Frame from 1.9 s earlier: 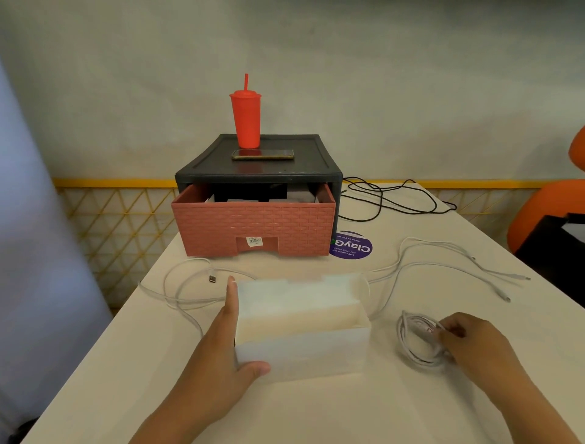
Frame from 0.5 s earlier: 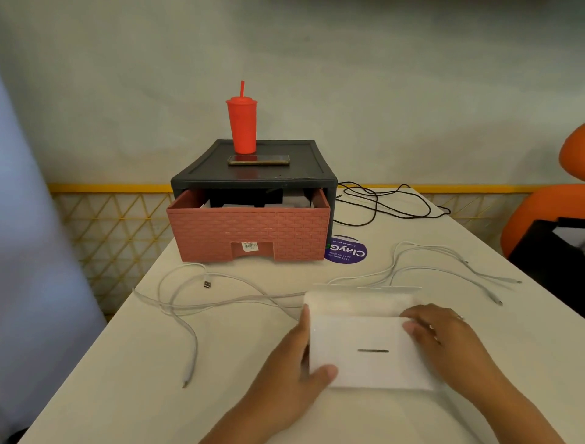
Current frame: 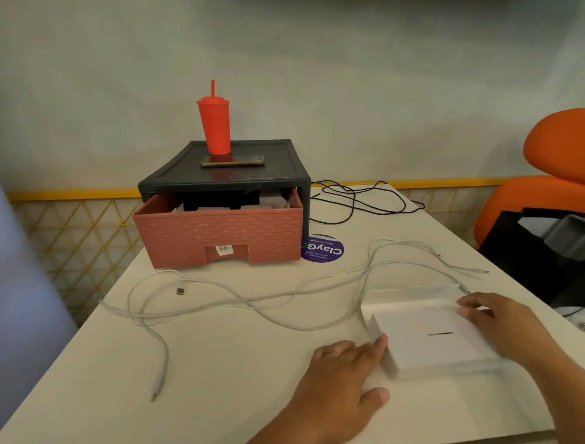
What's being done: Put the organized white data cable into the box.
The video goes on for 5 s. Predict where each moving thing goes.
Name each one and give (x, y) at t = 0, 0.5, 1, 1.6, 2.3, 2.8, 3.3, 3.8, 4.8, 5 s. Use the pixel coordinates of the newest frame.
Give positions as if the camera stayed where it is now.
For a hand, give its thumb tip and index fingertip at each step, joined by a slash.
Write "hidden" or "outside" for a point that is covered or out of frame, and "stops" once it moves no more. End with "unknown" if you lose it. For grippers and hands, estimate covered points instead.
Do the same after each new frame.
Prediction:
white data cable: (292, 292) (292, 292) (277, 292) (284, 214) (275, 228) (237, 216) (195, 267) (223, 257) (193, 241) (201, 246)
left hand: (388, 384)/(386, 329) (320, 365)/(326, 337) (182, 319)/(186, 305) (154, 285)/(159, 287) (149, 228)/(149, 253) (185, 196)/(194, 195) (210, 196)/(214, 203) (239, 248)/(260, 267) (214, 221)/(209, 177) (235, 230)/(252, 216)
right hand: (461, 311)/(456, 307) (450, 286)/(447, 283) (290, 297)/(277, 284) (307, 211)/(293, 207) (395, 222)/(385, 221) (250, 234)/(233, 239) (222, 296)/(217, 297) (254, 236)/(257, 242) (225, 285)/(237, 291) (231, 274)/(240, 280)

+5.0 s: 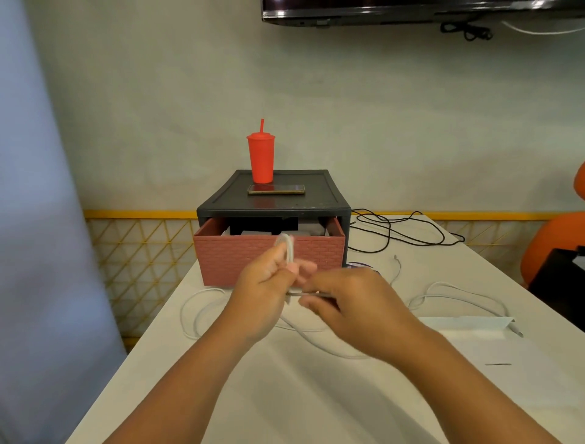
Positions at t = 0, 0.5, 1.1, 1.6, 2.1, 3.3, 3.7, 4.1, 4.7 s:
white data cable: (291, 270) (308, 288) (318, 279) (319, 277) (325, 286) (278, 271) (300, 293) (268, 279) (259, 246)
left hand: (297, 256)/(314, 245) (315, 272)/(327, 276) (278, 282)/(281, 275) (299, 262)/(324, 262) (306, 283)/(331, 290) (308, 282)/(318, 276) (311, 297)/(309, 311) (245, 250)/(297, 249) (278, 264)/(278, 218)
right hand: (295, 295)/(300, 302) (312, 248)/(312, 274) (328, 242)/(332, 273) (332, 241)/(318, 261) (332, 235)/(336, 267) (299, 323)/(286, 317) (305, 285)/(306, 286) (317, 287)/(303, 274) (278, 306)/(260, 279)

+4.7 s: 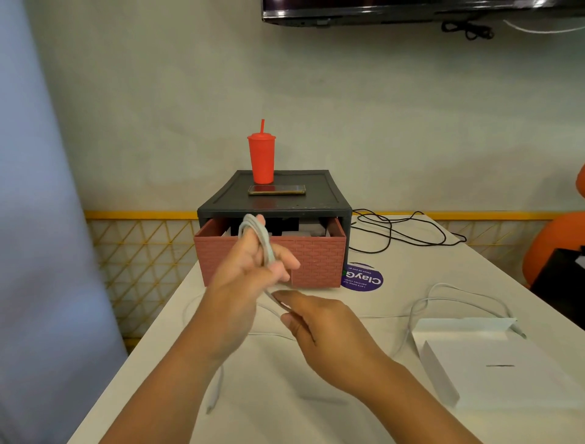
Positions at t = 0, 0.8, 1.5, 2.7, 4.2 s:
white data cable: (260, 247) (307, 310) (301, 352) (332, 358) (310, 352)
left hand: (278, 266)/(279, 219) (306, 305)/(321, 322) (291, 328)/(318, 350) (330, 355)/(340, 385) (286, 315)/(291, 349)
right hand: (278, 307)/(260, 281) (319, 298)/(312, 306) (338, 330)/(329, 335) (334, 377)/(342, 356) (325, 374)/(325, 356)

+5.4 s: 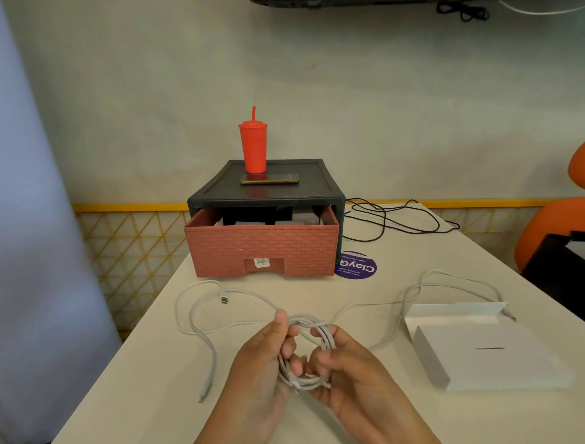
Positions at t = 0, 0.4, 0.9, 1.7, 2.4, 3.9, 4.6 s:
white data cable: (305, 352) (319, 370) (335, 388) (338, 373) (334, 362) (360, 360) (354, 345)
left hand: (282, 309)/(299, 331) (295, 346)/(307, 350) (315, 367)/(318, 375) (315, 342)/(336, 343) (314, 318)/(338, 322) (356, 346)/(376, 350) (334, 330)/(364, 331)
right hand: (312, 368)/(300, 338) (329, 375)/(325, 359) (352, 371)/(343, 359) (379, 348)/(362, 325) (363, 345)/(349, 344) (373, 348)/(349, 323) (362, 334)/(349, 310)

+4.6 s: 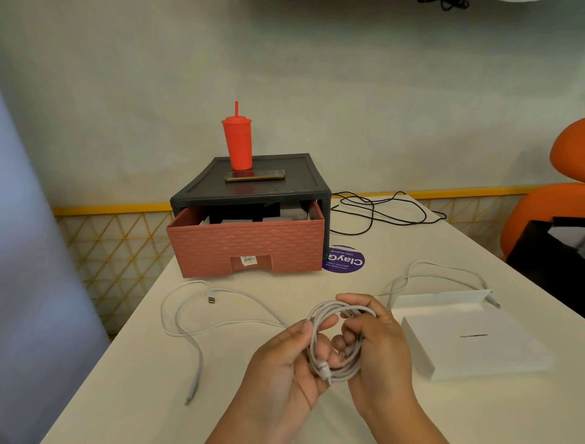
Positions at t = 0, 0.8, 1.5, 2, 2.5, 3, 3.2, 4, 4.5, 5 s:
white cardboard box: (471, 335) (471, 335) (471, 335) (471, 335) (471, 335) (471, 335) (471, 335) (471, 335) (471, 335) (453, 341)
white data cable: (337, 341) (328, 347) (323, 360) (303, 337) (301, 335) (274, 324) (294, 326) (368, 338) (424, 346) (487, 300)
left hand: (315, 326)/(346, 326) (309, 306)/(319, 345) (309, 315)/(322, 344) (274, 297)/(283, 331) (273, 299)/(293, 332) (244, 282)/(257, 310) (261, 295)/(282, 322) (348, 330)/(356, 324) (409, 348)/(406, 340) (421, 326)/(402, 306)
right hand: (346, 328)/(332, 305) (338, 334)/(318, 319) (336, 289)/(328, 283) (307, 333)/(307, 332) (294, 335)/(277, 310) (313, 319)/(292, 298) (317, 313)/(297, 305) (387, 311)/(373, 302) (442, 324)/(420, 316) (515, 277)/(492, 272)

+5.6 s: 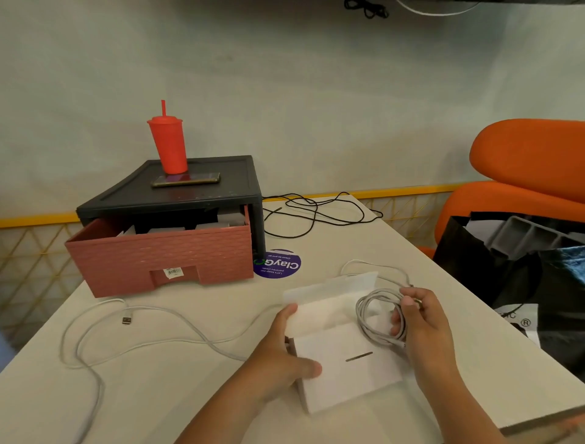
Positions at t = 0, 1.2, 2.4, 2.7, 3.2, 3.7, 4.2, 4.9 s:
white cardboard box: (344, 346) (302, 351) (242, 369) (246, 371) (244, 373) (242, 374) (241, 374) (261, 386)
white data cable: (382, 318) (266, 361) hidden hidden hidden hidden hidden hidden
left hand: (324, 375)/(304, 304) (267, 391)/(248, 301) (182, 370)/(172, 330) (184, 376)/(176, 338) (190, 370)/(169, 335) (201, 395)/(190, 341) (200, 393)/(190, 338) (223, 422)/(199, 362)
right hand: (406, 296)/(394, 294) (269, 363)/(255, 354) (264, 336)/(284, 301) (276, 343)/(291, 307) (268, 343)/(269, 316) (238, 354)/(265, 326) (233, 358)/(254, 318) (263, 378)/(283, 328)

